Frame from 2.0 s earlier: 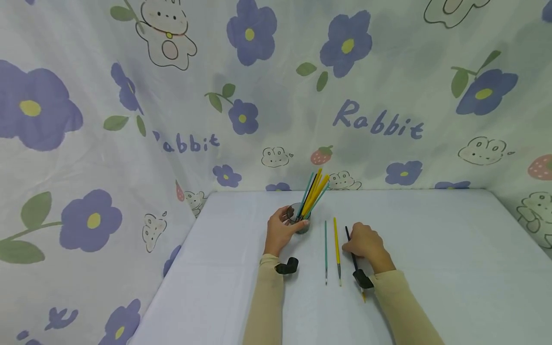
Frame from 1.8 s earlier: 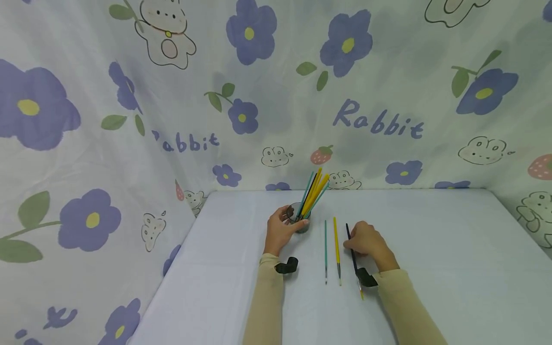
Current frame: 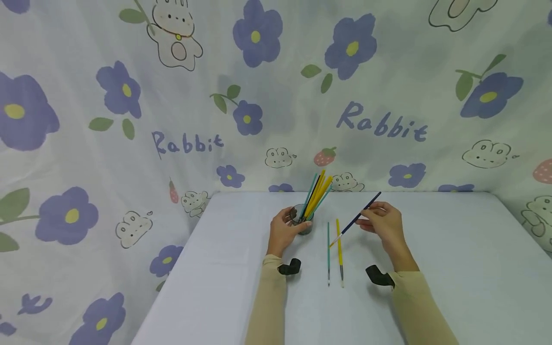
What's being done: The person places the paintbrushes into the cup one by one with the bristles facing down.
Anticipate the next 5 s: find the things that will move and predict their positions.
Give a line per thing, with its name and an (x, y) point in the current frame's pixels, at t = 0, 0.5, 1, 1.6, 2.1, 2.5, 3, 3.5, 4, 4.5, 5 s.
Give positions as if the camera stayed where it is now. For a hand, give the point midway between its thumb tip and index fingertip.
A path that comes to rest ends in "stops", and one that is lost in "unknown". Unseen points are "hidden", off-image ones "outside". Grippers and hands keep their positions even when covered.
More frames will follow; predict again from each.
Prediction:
dark blue paintbrush: (354, 219) (352, 208) (347, 199) (336, 194) (328, 196) (323, 199) (321, 201) (318, 205) stops
right hand: (358, 209) (358, 200) (351, 191) (339, 186) (328, 188) (322, 193) (318, 197) (317, 199) (330, 193) (347, 203) (347, 216)

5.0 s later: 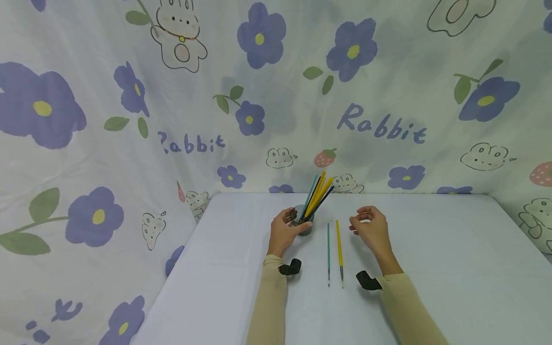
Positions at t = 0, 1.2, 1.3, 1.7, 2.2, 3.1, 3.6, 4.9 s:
yellow paintbrush: (340, 252) (339, 252) (339, 252) (340, 256) (343, 262) (351, 249) (353, 241) (350, 204)
right hand: (347, 215) (330, 239) (330, 240) (333, 247) (333, 251) (342, 237) (349, 230) (346, 199)

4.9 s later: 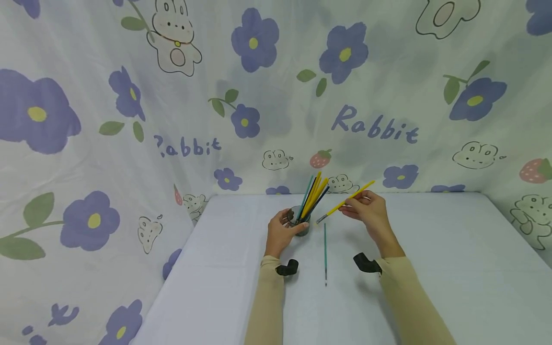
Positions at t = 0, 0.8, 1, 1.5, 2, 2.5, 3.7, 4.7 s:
yellow paintbrush: (344, 203) (331, 194) (328, 195) (323, 196) (319, 198) (317, 202) (317, 211) (315, 212)
right hand: (341, 199) (327, 190) (323, 191) (316, 193) (312, 198) (309, 202) (315, 212) (324, 230)

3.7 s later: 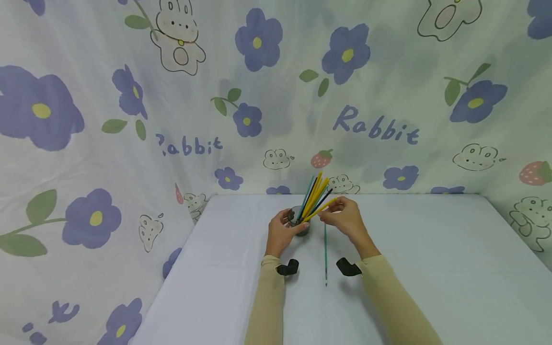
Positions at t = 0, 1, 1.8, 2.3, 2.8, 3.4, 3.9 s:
thin teal paintbrush: (326, 254) (326, 254) (326, 253) (329, 254) (337, 256) (338, 252) (337, 243)
right hand: (316, 211) (324, 230) (318, 241) (321, 244) (327, 252) (327, 243) (330, 232)

